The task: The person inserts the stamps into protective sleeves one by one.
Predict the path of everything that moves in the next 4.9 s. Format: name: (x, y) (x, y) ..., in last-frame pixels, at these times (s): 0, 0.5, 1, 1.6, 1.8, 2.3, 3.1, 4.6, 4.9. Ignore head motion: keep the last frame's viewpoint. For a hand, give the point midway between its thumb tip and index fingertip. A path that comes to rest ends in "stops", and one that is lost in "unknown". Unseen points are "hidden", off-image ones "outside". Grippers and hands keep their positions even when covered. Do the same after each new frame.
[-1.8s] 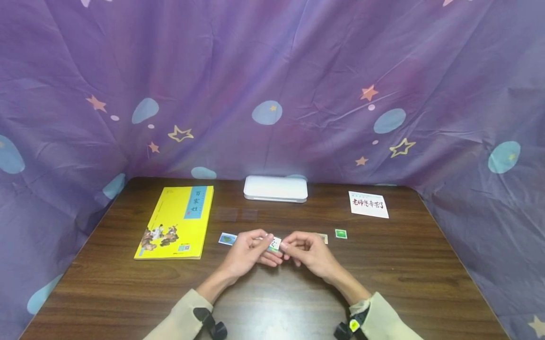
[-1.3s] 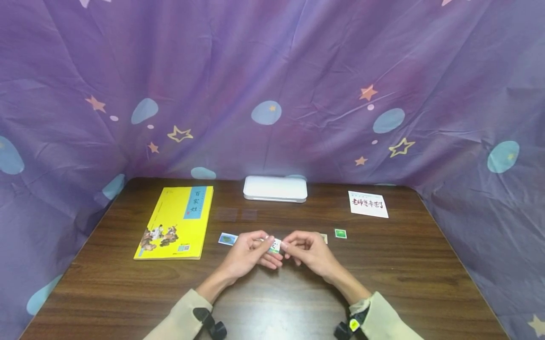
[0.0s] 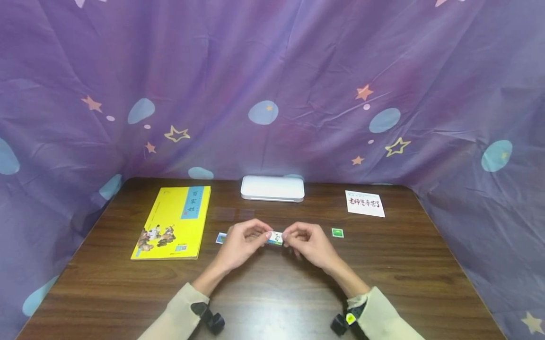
white stamp with tan picture: hidden (257, 242) (257, 242) (257, 242) (254, 241) (255, 241) (256, 237) (287, 237) (285, 239)
clear plastic sleeve: (247, 213) (247, 213) (247, 213) (247, 213) (247, 213) (248, 217) (250, 214) (268, 240) (270, 242)
left hand: (279, 231) (282, 226) (275, 223) (256, 212) (257, 212) (257, 214) (260, 212) (275, 237) (276, 239)
right hand: (291, 236) (287, 228) (287, 231) (261, 237) (261, 240) (261, 240) (261, 235) (294, 234) (293, 237)

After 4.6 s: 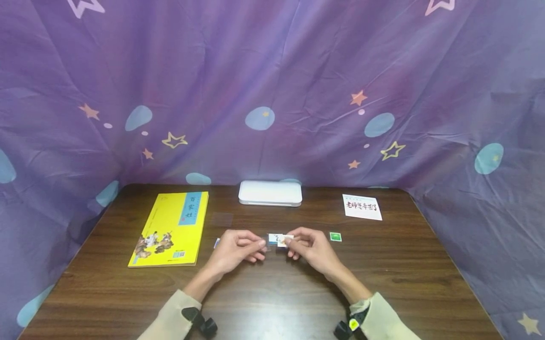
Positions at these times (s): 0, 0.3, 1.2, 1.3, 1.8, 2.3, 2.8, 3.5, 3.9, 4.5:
white stamp with tan picture: (285, 241) (283, 243) (280, 246) stops
right hand: (292, 238) (291, 241) (288, 245) stops

